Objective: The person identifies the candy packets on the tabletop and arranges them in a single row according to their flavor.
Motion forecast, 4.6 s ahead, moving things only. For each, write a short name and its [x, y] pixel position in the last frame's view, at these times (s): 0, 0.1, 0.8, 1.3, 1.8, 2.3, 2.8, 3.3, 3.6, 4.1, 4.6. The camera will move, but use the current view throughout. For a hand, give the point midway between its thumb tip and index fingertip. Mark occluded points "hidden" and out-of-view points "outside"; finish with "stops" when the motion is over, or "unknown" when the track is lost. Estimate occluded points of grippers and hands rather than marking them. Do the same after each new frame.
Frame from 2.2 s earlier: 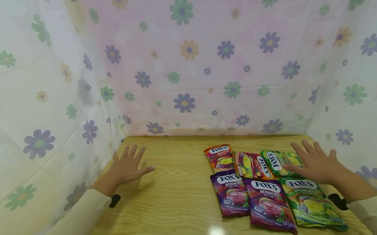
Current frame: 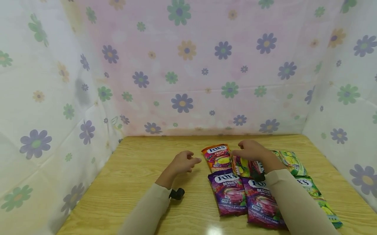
red-orange Fox's Fruits candy packet: [218, 158] [218, 158] [218, 158] [218, 157] [215, 156] [212, 152] [209, 150] [200, 149] [191, 150] [176, 147] [163, 148]
left hand: [194, 157] [196, 157] [205, 160] [204, 160] [202, 155] [199, 150] [194, 148] [186, 147] [177, 148] [162, 146] [148, 146]
right hand: [231, 149] [229, 150] [225, 159] [224, 155] [220, 153] [216, 151] [213, 148] [205, 150] [196, 150] [182, 149] [169, 153]

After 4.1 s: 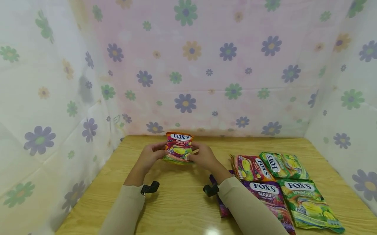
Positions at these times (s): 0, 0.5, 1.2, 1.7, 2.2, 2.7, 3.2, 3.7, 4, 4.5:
red-orange Fox's Fruits candy packet: [178, 148] [165, 148] [153, 153] [150, 157] stops
left hand: [164, 146] [150, 145] [137, 150] [134, 154] [133, 156] [133, 157] [131, 157] [132, 150] [137, 145] [149, 142]
right hand: [184, 150] [171, 153] [159, 160] [156, 164] [154, 165] [152, 166] [152, 167] [155, 164] [159, 161] [172, 158]

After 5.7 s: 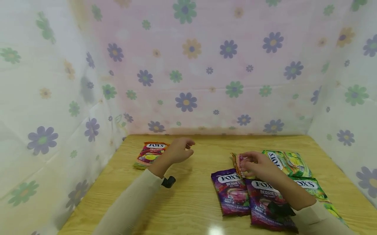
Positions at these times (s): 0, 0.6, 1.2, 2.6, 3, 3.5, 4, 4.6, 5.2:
red-orange Fox's Fruits candy packet: [244, 165] [244, 165] [244, 165] [254, 166] [254, 164] [253, 159] [249, 155] [233, 148] [217, 142]
left hand: [191, 148] [211, 151] [231, 151] [237, 157] [237, 158] [235, 155] [230, 152] [215, 147] [199, 143]
right hand: [237, 159] [256, 170] [262, 174] [267, 171] [266, 165] [260, 161] [254, 155] [239, 144] [224, 139]

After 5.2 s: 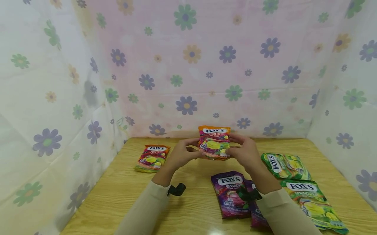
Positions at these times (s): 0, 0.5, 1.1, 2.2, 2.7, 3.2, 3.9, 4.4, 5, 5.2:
red-orange Fox's Fruits candy packet: [214, 142] [204, 139] [199, 140] [186, 147] [182, 151] [178, 155] [177, 158] [172, 158] stops
left hand: [199, 145] [190, 143] [185, 143] [171, 150] [168, 153] [165, 156] [162, 159] [158, 160] stops
right hand: [224, 141] [213, 138] [208, 141] [193, 150] [190, 153] [185, 154] [180, 158] [174, 159] stops

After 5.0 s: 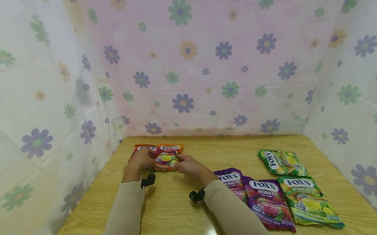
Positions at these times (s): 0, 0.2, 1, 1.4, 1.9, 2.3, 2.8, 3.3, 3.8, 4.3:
purple Fox's Berries candy packet: [233, 184] [233, 184] [233, 184] [233, 184] [233, 184] [233, 184] [233, 184] [233, 184] [228, 196] [226, 195]
left hand: [153, 160] [153, 161] [152, 161] [164, 160] [182, 167] [192, 171] [202, 173] [206, 176] [207, 181] [207, 181]
right hand: [170, 160] [170, 161] [171, 159] [177, 157] [192, 163] [209, 165] [223, 165] [233, 171] [236, 181] [237, 182]

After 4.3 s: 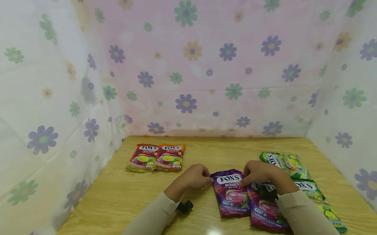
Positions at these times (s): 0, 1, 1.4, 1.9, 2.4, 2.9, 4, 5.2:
purple Fox's Berries candy packet: [232, 193] [226, 185] [223, 180] [224, 176] [223, 173] [220, 164] [218, 155] [211, 144]
left hand: [208, 181] [203, 168] [202, 164] [206, 164] [209, 165] [207, 158] [203, 156] [191, 144]
right hand: [239, 183] [233, 176] [230, 171] [229, 167] [228, 162] [226, 157] [227, 153] [217, 151]

